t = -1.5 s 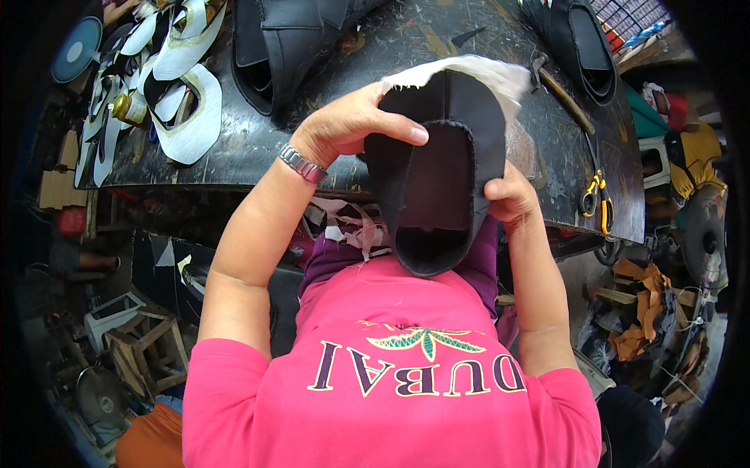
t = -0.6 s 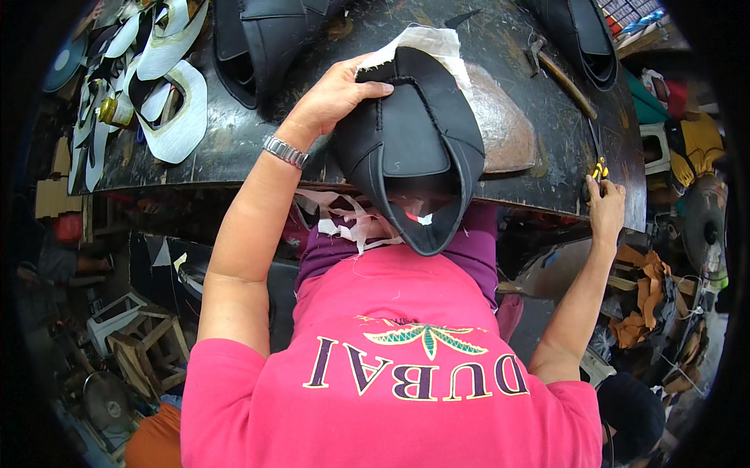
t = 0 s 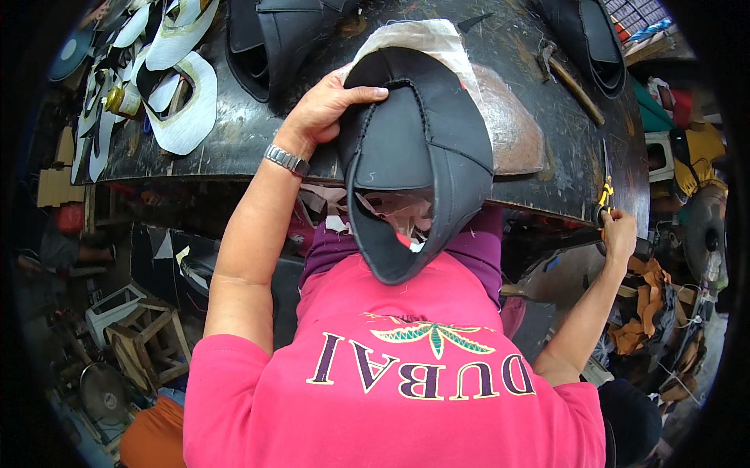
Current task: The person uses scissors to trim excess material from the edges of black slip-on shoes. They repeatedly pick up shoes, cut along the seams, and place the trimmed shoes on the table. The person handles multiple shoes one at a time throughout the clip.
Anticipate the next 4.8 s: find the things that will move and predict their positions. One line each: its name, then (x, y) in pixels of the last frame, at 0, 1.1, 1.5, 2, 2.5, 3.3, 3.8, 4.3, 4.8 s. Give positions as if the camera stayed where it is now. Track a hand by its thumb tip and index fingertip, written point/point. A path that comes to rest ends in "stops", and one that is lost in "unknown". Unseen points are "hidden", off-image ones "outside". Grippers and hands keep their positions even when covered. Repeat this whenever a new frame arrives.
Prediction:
yellow-and-black scissors: (607, 190) (495, 212) (502, 212) (494, 210) (485, 209) (538, 172) (478, 64) (483, 31) (478, 228)
black slip-on shoe upper: (416, 158) (416, 160) (424, 162) (414, 172) (401, 188) (399, 180) (410, 185) (417, 180) (380, 166)
left hand: (385, 95)/(390, 73) (383, 90)/(390, 59) (392, 88)/(398, 56) (398, 102)/(410, 72) (401, 128)/(424, 97) (402, 123)/(427, 96) (435, 143)/(453, 120) (444, 130)/(442, 112) (381, 104)/(393, 82)
right hand: (609, 213)/(614, 219) (491, 255)/(483, 237) (502, 257)/(479, 224) (495, 251)/(479, 231) (499, 250)/(474, 238) (547, 216)/(560, 200) (473, 100)/(483, 79) (490, 68)/(501, 55) (477, 268)/(475, 250)

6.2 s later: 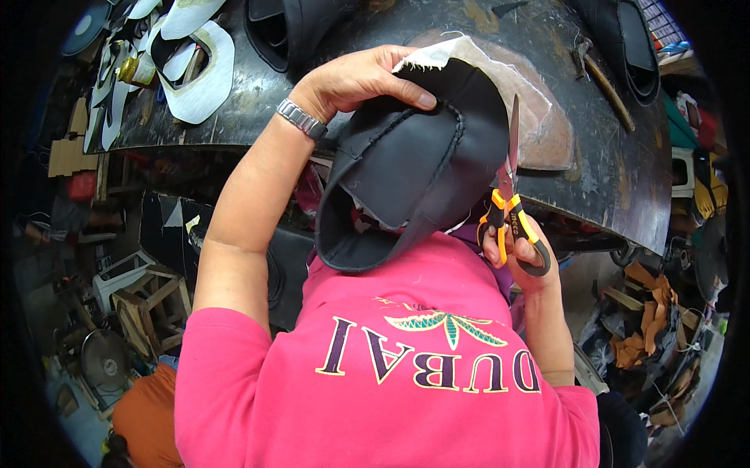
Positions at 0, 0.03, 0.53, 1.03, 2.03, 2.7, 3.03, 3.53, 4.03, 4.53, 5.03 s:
yellow-and-black scissors: (509, 199) (509, 197) (512, 202) (524, 203) (525, 196) (520, 185) (523, 194) (513, 191) (499, 187) (491, 180) (510, 179)
black slip-on shoe upper: (416, 164) (416, 165) (418, 158) (408, 170) (444, 129) (418, 101) (411, 100) (402, 108) (395, 114) (390, 118) (393, 126)
left hand: (430, 108)/(453, 83) (430, 107)/(453, 82) (437, 109)/(463, 80) (445, 135)/(472, 115) (507, 94)/(534, 85) (468, 177)/(501, 146) (454, 178)/(491, 150) (420, 197)/(468, 169) (393, 214)/(450, 189) (400, 227)/(438, 198) (403, 89)/(370, 63)
right hand: (522, 247)/(493, 222) (522, 244)/(494, 221) (522, 247)/(502, 221) (529, 247)/(519, 217) (540, 221)/(516, 229) (540, 204)/(509, 210) (542, 218)/(516, 226) (532, 211)/(513, 226) (513, 209)/(496, 221) (507, 196)/(495, 211) (507, 211)/(492, 198)

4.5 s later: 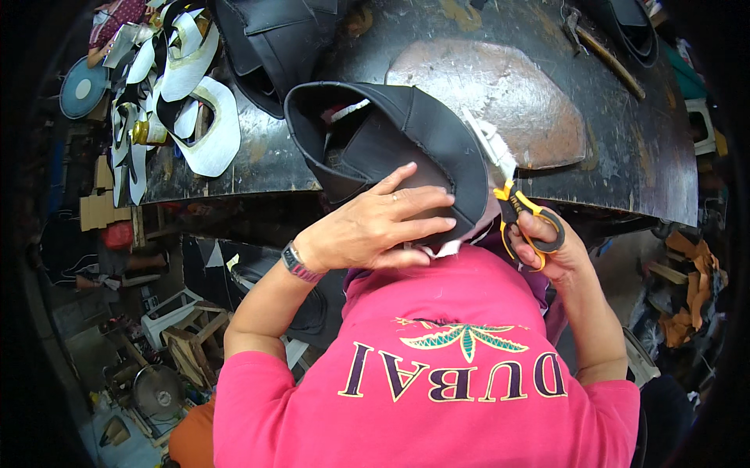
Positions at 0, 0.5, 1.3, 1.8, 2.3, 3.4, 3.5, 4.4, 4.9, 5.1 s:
yellow-and-black scissors: (505, 192) (523, 185) (507, 222) (521, 234) (568, 177) (628, 137) stops
black slip-on shoe upper: (389, 152) (394, 159) (399, 180) (410, 166) (435, 120) (273, 50) (263, 51) (258, 64) stops
black slip-on shoe upper: (625, 23) (625, 23) (625, 23) (625, 23) (625, 23) (625, 23) (625, 23) (598, 26) (468, 168) (471, 161)
left hand: (419, 256)/(452, 223) (395, 121)/(360, 100) (384, 174)/(361, 129) (399, 149)/(378, 117) (407, 51)/(424, 41) (315, 83)/(242, 58) (312, 77)/(237, 53) (476, 84)/(499, 96) (446, 137)/(465, 106) (457, 134)/(471, 106)
right hand: (523, 207)/(514, 223) (524, 223)/(511, 209) (510, 283)/(486, 247) (504, 256)/(511, 248) (550, 211)/(555, 209) (631, 168)/(644, 148) (636, 166)/(645, 155) (632, 102)/(641, 98) (556, 131)/(534, 90) (545, 110)/(505, 74)

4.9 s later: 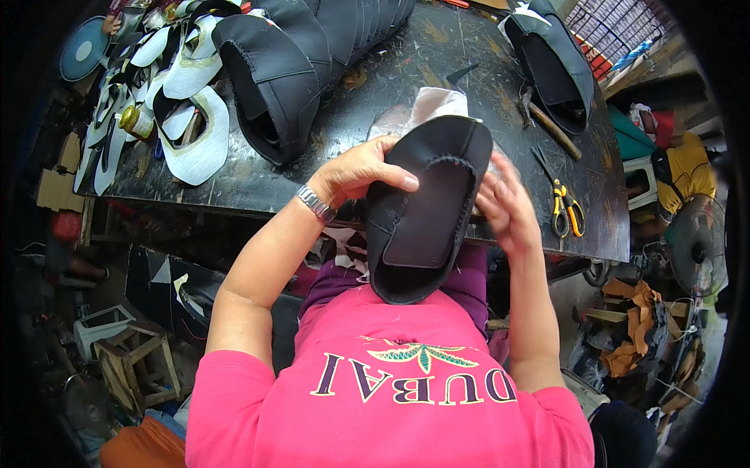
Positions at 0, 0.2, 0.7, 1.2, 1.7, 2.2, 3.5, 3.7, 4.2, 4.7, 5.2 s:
yellow-and-black scissors: (559, 191) (559, 191) (559, 191) (563, 195) (496, 252) (495, 247) (489, 243) (493, 240) (497, 239) (502, 249) (505, 257)
black slip-on shoe upper: (429, 208) (430, 204) (422, 210) (420, 201) (431, 195) (429, 194) (416, 213) (418, 215) (406, 225) (396, 237) (383, 236)
left hand: (416, 182)/(432, 161) (424, 181)/(436, 162) (422, 153)/(427, 134) (402, 130)/(406, 113) (397, 122)/(398, 99) (399, 123)/(399, 102) (420, 143)/(426, 123) (428, 148)/(432, 131) (441, 170)/(448, 154) (446, 195)/(454, 188) (441, 216)/(447, 208)
right hand: (500, 184)/(486, 154) (493, 168)/(465, 140) (559, 205)/(572, 185) (571, 225)/(577, 222) (496, 289)/(476, 259) (495, 289)/(473, 260) (492, 276)/(475, 258) (497, 274)/(480, 255) (507, 275)/(483, 255) (511, 283)/(490, 261) (514, 290)/(498, 269)

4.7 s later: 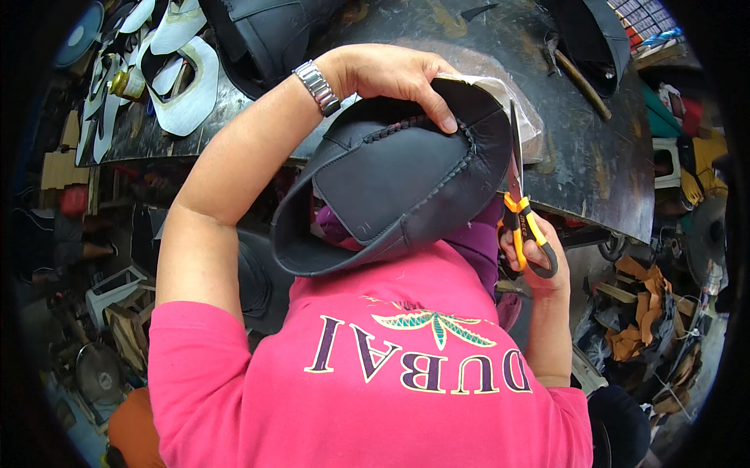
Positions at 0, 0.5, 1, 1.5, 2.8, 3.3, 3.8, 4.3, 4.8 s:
yellow-and-black scissors: (518, 204) (521, 215) (515, 203) (512, 206) (502, 188) (531, 176) (519, 160) (550, 147) (624, 65)
black slip-on shoe upper: (396, 181) (382, 180) (393, 99) (398, 116) (392, 122) (394, 137) (218, 76) (261, 57) (241, 47)
left hand: (454, 134)/(465, 128) (447, 159)/(457, 151) (481, 166)/(499, 138) (459, 183)/(488, 157) (422, 216)/(465, 194) (350, 66)/(356, 55) (208, 117)/(196, 103) (237, 119)/(213, 95) (202, 100)/(180, 86)
right hand: (526, 246)/(504, 217) (529, 254)/(512, 227) (527, 226)/(503, 232) (531, 227)/(507, 236) (513, 212)/(504, 220) (530, 199)/(517, 208) (519, 186)/(507, 195) (533, 172)/(533, 171) (617, 84)/(632, 86)

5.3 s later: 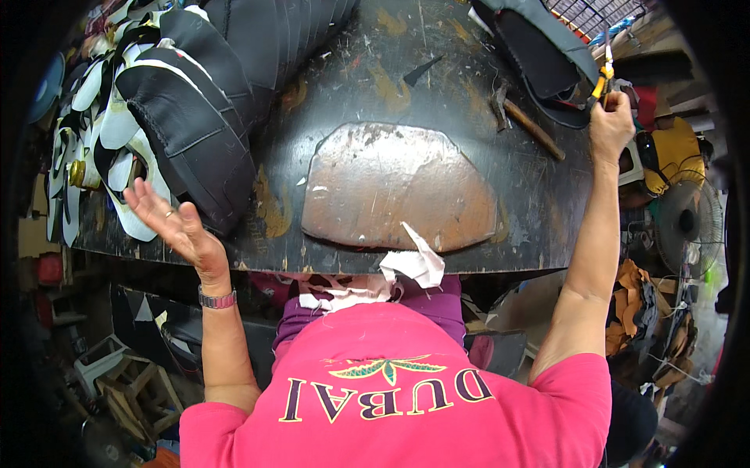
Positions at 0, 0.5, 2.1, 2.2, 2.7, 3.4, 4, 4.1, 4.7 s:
yellow-and-black scissors: (606, 73) (518, 220) (470, 256) (467, 257) (470, 252) (472, 253) (482, 255) (482, 255) (538, 183)
black slip-on shoe upper: (545, 56) (433, 184) (380, 252) (374, 247) (375, 245) (360, 252) (362, 260) (363, 260) (386, 189)
left hand: (186, 197)/(124, 190) (395, 163)/(414, 166) (392, 171)/(409, 126) (387, 167)/(405, 121) (392, 170)/(414, 123) (399, 193)/(436, 146) (411, 204)/(451, 161) (413, 205)/(452, 162) (476, 259)/(506, 206)
right hand: (598, 95)/(607, 95) (479, 264)/(493, 242) (471, 299)/(447, 263) (474, 296)/(451, 266) (476, 298)/(451, 269) (479, 297)/(457, 262) (477, 295)/(472, 267) (478, 293)/(474, 264) (500, 199)/(511, 194)

